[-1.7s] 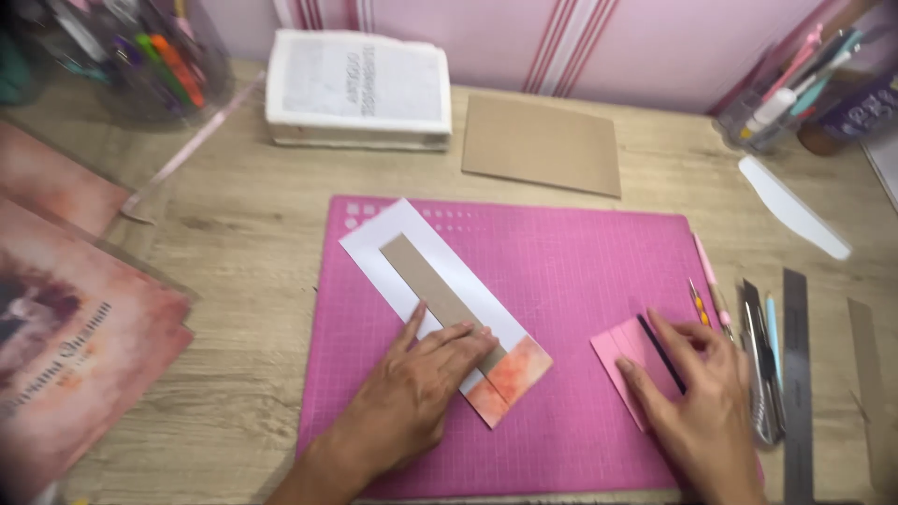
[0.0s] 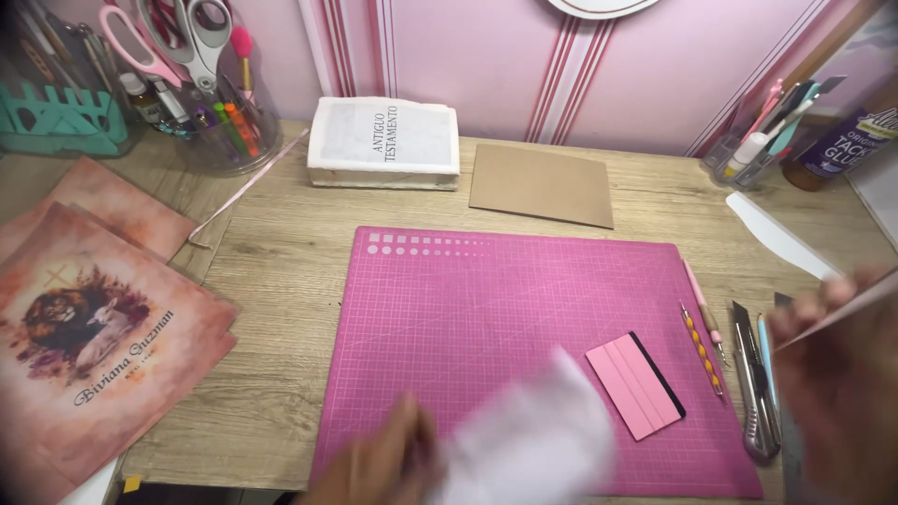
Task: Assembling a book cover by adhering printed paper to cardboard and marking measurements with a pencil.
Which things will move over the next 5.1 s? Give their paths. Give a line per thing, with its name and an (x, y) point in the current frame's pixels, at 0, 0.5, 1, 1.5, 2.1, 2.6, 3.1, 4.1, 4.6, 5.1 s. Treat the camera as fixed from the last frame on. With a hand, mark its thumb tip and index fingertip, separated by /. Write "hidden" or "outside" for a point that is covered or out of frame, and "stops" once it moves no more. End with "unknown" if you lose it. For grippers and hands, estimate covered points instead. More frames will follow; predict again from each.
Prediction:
floral printed spine cover with cardboard strip: (845, 309) (512, 374) (501, 358) (503, 359) (499, 353) (486, 344) (479, 336) stops
pink squeegee with black edge: (636, 384) (636, 384) (636, 384) (636, 384) (587, 330) (515, 274) (503, 261) (505, 347) (514, 391) (502, 257)
white backing paper strip: (526, 442) (462, 363) (502, 264) stops
left hand: (438, 451)/(425, 443) (470, 369)/(486, 349) (447, 368)/(459, 323) (502, 417)/(513, 364) (494, 408)/(508, 362) (490, 399)/(509, 288) stops
right hand: (866, 300)/(863, 283) (520, 271)/(511, 272) (495, 270)/(488, 263) (544, 264)/(545, 234) (586, 331)/(603, 281) (515, 301)/(546, 236) (513, 282)/(529, 220) (512, 363)/(544, 301) (518, 412)/(555, 338) (510, 271)/(532, 215)

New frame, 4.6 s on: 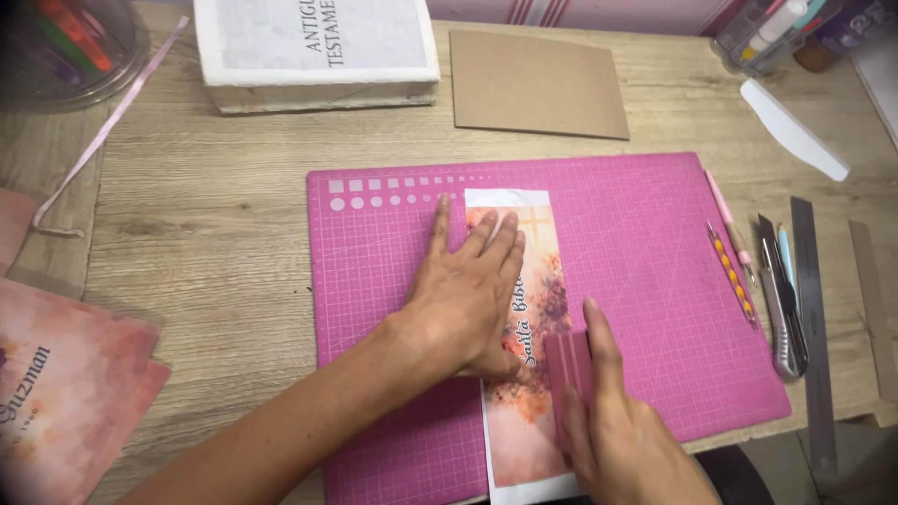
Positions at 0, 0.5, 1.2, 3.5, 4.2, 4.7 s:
floral printed spine cover with cardboard strip: (523, 337) (526, 331) (527, 337) (540, 323) (525, 321) (521, 319)
pink squeegee with black edge: (568, 379) (543, 213) (543, 245) (660, 141) (594, 368) (569, 335)
right hand: (567, 396)/(597, 298) (543, 224)/(560, 139) (545, 254)/(560, 169) (643, 152)/(617, 115) (603, 394)/(609, 337) (575, 361)/(576, 312)

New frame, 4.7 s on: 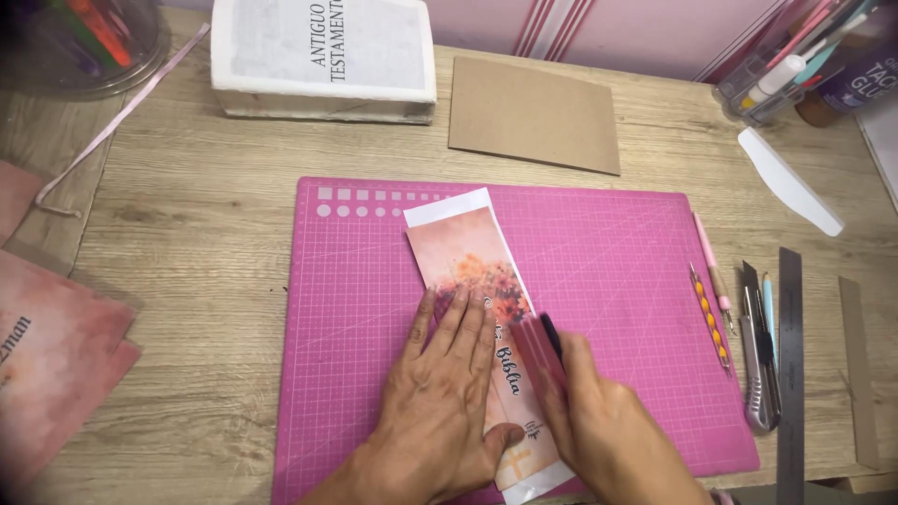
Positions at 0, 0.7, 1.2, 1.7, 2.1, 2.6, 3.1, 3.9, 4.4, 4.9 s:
floral printed spine cover with cardboard strip: (488, 341) (491, 341) (484, 342) (487, 344) (489, 341) (492, 344) (493, 346) (510, 364) (545, 375) (472, 342)
pink squeegee with black edge: (540, 362) (484, 233) (547, 373) (575, 440) (569, 423) (507, 272) (516, 303) (682, 373) stops
white backing paper strip: (522, 288) (522, 288) (522, 288) (522, 288) (522, 288) (522, 288) (522, 288) (522, 288) (507, 453) (550, 317)
left hand: (522, 429)/(496, 318) (518, 436)/(495, 325) (520, 431)/(501, 323) (525, 434)/(497, 329) (524, 432)/(496, 330) (515, 434)/(501, 329) (518, 433)/(499, 325) (460, 437)/(508, 365) (499, 385)/(553, 375) (409, 221)/(390, 158)
right hand: (544, 389)/(551, 340) (491, 255)/(495, 246) (549, 407)/(555, 359) (575, 472)/(588, 411) (574, 453)/(580, 402) (508, 289)/(516, 280) (516, 333)/(524, 321) (675, 387)/(688, 347) (591, 426)/(588, 380) (545, 436)/(541, 363)

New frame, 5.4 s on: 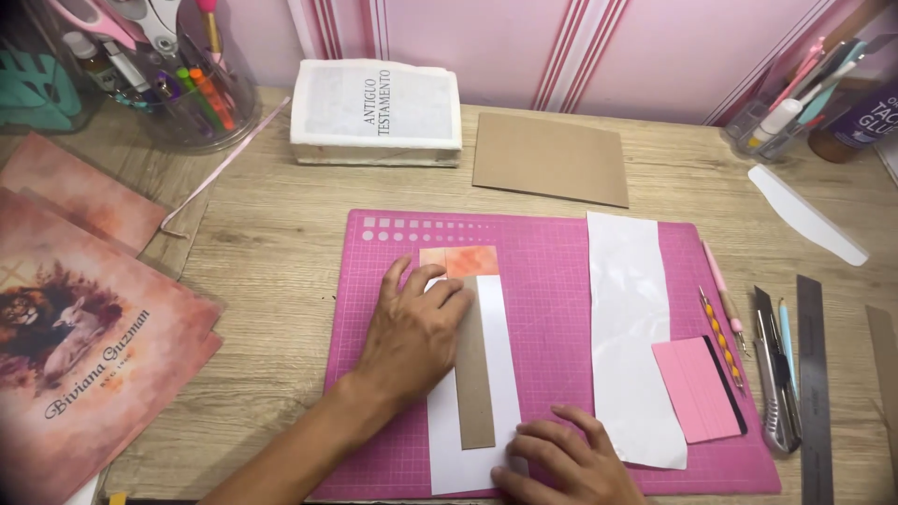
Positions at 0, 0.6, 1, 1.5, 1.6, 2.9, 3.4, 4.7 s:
floral printed spine cover with cardboard strip: (470, 363) (466, 353) (463, 341) stops
pink squeegee with black edge: (699, 389) (699, 389) (699, 389) (699, 389) (699, 389) (575, 307) (477, 247) (495, 176)
left hand: (450, 313)/(462, 307) (487, 463)/(495, 426) (494, 444)/(486, 377) (482, 420)/(485, 367) (480, 417)/(484, 367) (497, 425)/(491, 319) (499, 425)/(478, 321) (498, 431)/(477, 320)
right hand: (500, 481)/(495, 471) (494, 465)/(509, 455) (492, 421)/(497, 412) (488, 411)/(500, 401) (487, 412)/(500, 393) (571, 292)/(598, 257) (475, 239)/(486, 238) (488, 175)/(517, 93)

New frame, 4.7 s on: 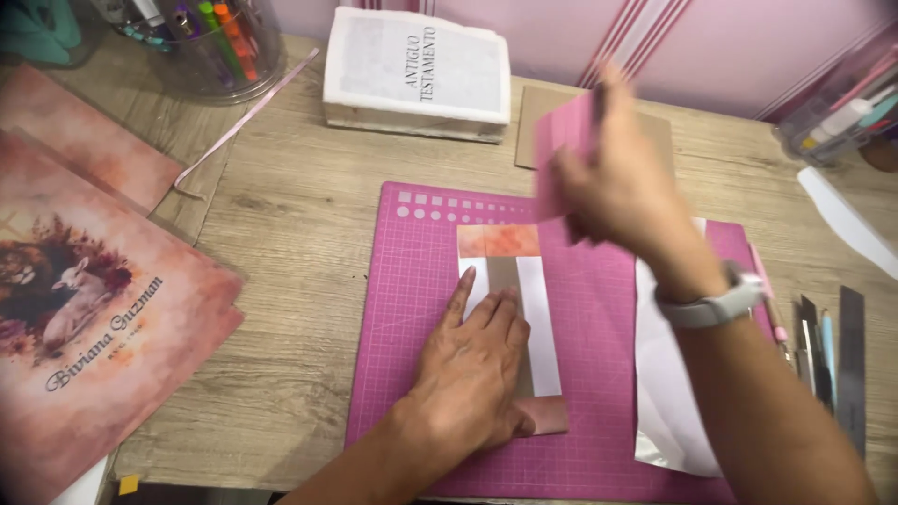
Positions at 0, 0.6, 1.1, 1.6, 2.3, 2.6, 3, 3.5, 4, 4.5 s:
pink squeegee with black edge: (570, 157) (487, 192) (633, 253) (589, 468) (569, 431) (570, 423) (608, 434) (579, 407) (610, 411) (669, 473)
left hand: (537, 427)/(522, 311) (540, 424)/(520, 306) (533, 430)/(524, 307) (548, 418)/(527, 311) (544, 426)/(525, 312) (544, 424)/(524, 311) (544, 424)/(523, 311) (541, 427)/(522, 311) (514, 442)/(523, 312) (518, 412)/(529, 307)
right hand: (567, 155)/(607, 64) (502, 201)/(501, 134) (614, 232)/(647, 161) (573, 480)/(605, 412) (556, 448)/(583, 389) (561, 451)/(590, 384) (590, 450)/(639, 377) (563, 443)/(596, 356) (598, 426)/(642, 337) (652, 479)/(669, 399)

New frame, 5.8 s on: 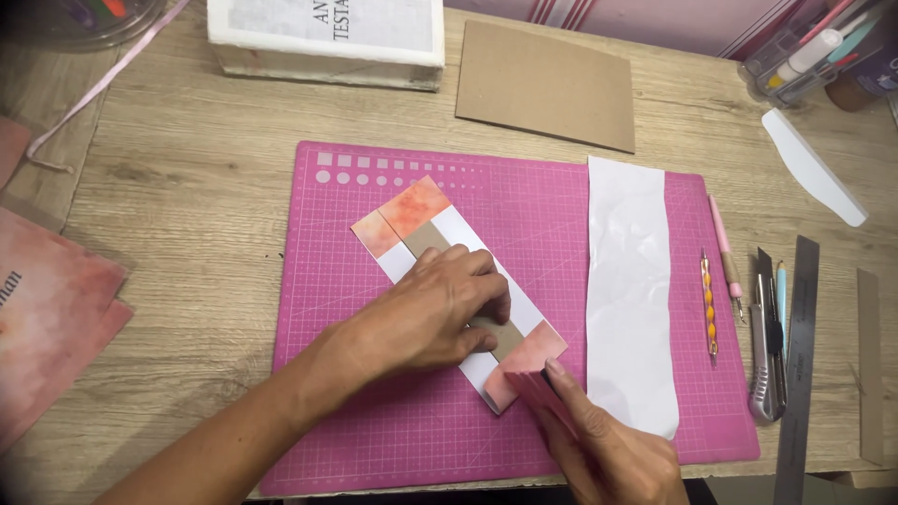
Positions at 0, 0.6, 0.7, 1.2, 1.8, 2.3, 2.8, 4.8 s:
pink squeegee with black edge: (540, 400) (490, 378) (492, 379) (499, 388) (530, 404) (551, 411) (512, 379) (782, 433)
white backing paper strip: (630, 295) (630, 295) (630, 295) (630, 295) (630, 295) (630, 295) (630, 295) (525, 321)
right hand: (542, 413)/(556, 370) (519, 385)/(521, 365) (519, 388)/(517, 362) (526, 392)/(533, 360) (537, 417)/(572, 351) (550, 426)/(569, 382) (527, 390)/(529, 360) (632, 418)/(586, 372)

